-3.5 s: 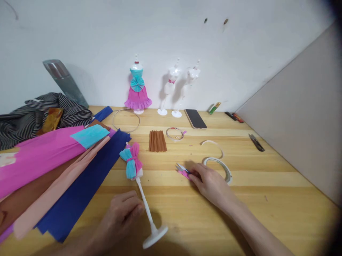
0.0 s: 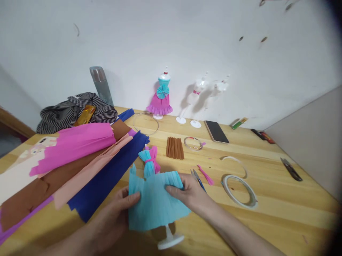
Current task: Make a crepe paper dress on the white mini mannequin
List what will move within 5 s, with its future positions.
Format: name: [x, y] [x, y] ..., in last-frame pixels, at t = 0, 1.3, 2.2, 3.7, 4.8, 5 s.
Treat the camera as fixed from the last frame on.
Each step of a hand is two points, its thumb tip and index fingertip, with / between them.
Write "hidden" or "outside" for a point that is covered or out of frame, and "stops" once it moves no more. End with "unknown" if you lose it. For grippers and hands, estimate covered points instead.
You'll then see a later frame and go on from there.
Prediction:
light blue crepe paper piece: [157, 202] [157, 200] [155, 197] [153, 195] [179, 206] [195, 191]
left hand: [141, 191]/[151, 189] [144, 191]/[147, 180] [140, 189]/[142, 181] [139, 186]/[140, 182] unknown
right hand: [163, 189]/[163, 192] [165, 187]/[165, 190] [167, 186]/[167, 190] [163, 179]/[164, 183] [181, 192]/[195, 194] [200, 163]/[197, 170]

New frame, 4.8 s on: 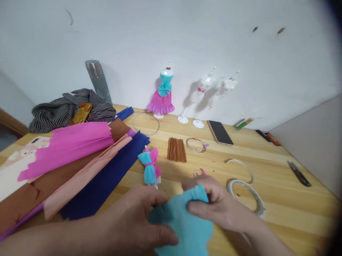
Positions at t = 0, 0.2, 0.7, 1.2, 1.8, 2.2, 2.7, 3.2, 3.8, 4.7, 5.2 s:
light blue crepe paper piece: [184, 224] [204, 208] [181, 166] [176, 179] [115, 127] [133, 137] [140, 138] [141, 126] stops
long dark blue crepe paper sheet: [106, 181] [106, 181] [106, 181] [106, 181] [106, 181] [106, 181] [106, 181] [106, 181] [106, 181] [106, 181] [96, 173]
blue-handled thread snips: [196, 176] [196, 176] [196, 176] [196, 176] [196, 176] [196, 176] [209, 203] [211, 208] [190, 185] [187, 184] [186, 185]
small dark blue crepe paper piece: [125, 113] [125, 113] [125, 113] [125, 113] [125, 113] [125, 113] [125, 113] [125, 113] [125, 113] [118, 100] [124, 115]
right hand: [187, 208]/[202, 208] [209, 173]/[204, 179] [211, 152]/[211, 158] [210, 170]/[193, 154] [189, 169]/[186, 164] [185, 176]/[182, 177] [198, 184]/[203, 190] [204, 190]/[200, 191] [201, 187]/[196, 188] [196, 184]/[191, 185] [194, 183]/[191, 186]

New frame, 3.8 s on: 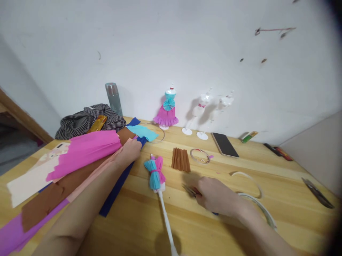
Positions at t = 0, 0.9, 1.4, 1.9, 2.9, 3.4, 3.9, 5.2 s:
long dark blue crepe paper sheet: [121, 181] [121, 181] [113, 176] [103, 169] hidden [190, 254] [175, 192] [226, 236]
blue-handled thread snips: [193, 193] [191, 191] [189, 192] [198, 196] [248, 191] [254, 190] hidden [287, 214]
small dark blue crepe paper piece: [133, 122] [130, 113] [135, 125] stops
left hand: [140, 152]/[139, 151] [132, 110]/[130, 110] unknown
right hand: [205, 196]/[200, 197] [200, 193]/[195, 194] [198, 193]/[195, 196] [193, 189]/[198, 189] [208, 180]/[220, 190] [223, 172]/[225, 183] unknown

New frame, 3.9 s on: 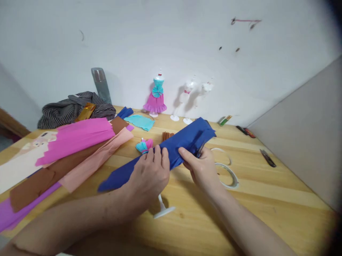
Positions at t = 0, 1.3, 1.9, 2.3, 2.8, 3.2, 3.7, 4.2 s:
long dark blue crepe paper sheet: [163, 151] [202, 177] [153, 175] [144, 171] [141, 198] [143, 197] [140, 174] [151, 175]
blue-handled thread snips: hidden [241, 151] [207, 148] [197, 145] [182, 158] [181, 152] [185, 145] [187, 153]
left hand: [162, 166]/[165, 150] [183, 214]/[189, 196] [166, 162]/[160, 168] [157, 163]/[164, 159] [163, 185]/[164, 184] [165, 182]/[161, 181] [162, 151]/[161, 150] [168, 153]/[169, 157]

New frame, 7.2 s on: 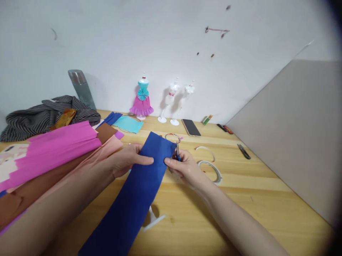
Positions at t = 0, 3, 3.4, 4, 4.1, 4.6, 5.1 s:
long dark blue crepe paper sheet: [134, 194] [178, 217] [135, 197] [136, 184] stops
blue-handled thread snips: [178, 153] hidden hidden [167, 166] [166, 166] [163, 166] [161, 165]
left hand: [157, 162]/[161, 160] [165, 219]/[171, 220] [155, 173]/[154, 178] [153, 158]/[153, 157] [154, 158]/[154, 157] [156, 162]/[155, 163] [156, 160]/[155, 161]

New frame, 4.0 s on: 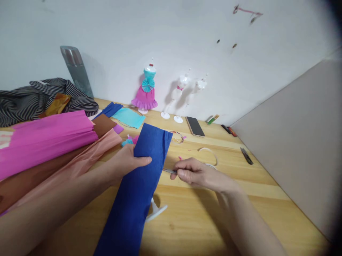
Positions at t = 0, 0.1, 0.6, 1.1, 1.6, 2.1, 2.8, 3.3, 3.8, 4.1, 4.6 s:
long dark blue crepe paper sheet: [136, 191] [136, 190] [138, 193] [137, 192] [137, 192] [137, 199] [137, 194] [165, 202] [167, 204] [162, 200] [162, 199]
blue-handled thread snips: [172, 171] [171, 170] [167, 171] [165, 169] [164, 168] [165, 177] [180, 174] [180, 167] [163, 164] [161, 163] [160, 163]
left hand: [157, 161]/[156, 159] [158, 162]/[157, 159] [160, 166]/[158, 166] [160, 165]/[159, 164] [160, 166]/[158, 163] [158, 174]/[159, 170] [155, 172]/[155, 175] [157, 169]/[157, 167] [144, 174]/[155, 184] [143, 171]/[148, 189] [145, 171]/[148, 189]
right hand: [173, 172]/[172, 182] [173, 170]/[172, 180] [171, 171]/[168, 182] [169, 168]/[167, 179] [169, 168]/[167, 179] [168, 176]/[169, 186] [181, 187]/[172, 184] [175, 179]/[177, 179] [156, 173]/[164, 176] [154, 169]/[161, 175] [154, 168]/[159, 174]

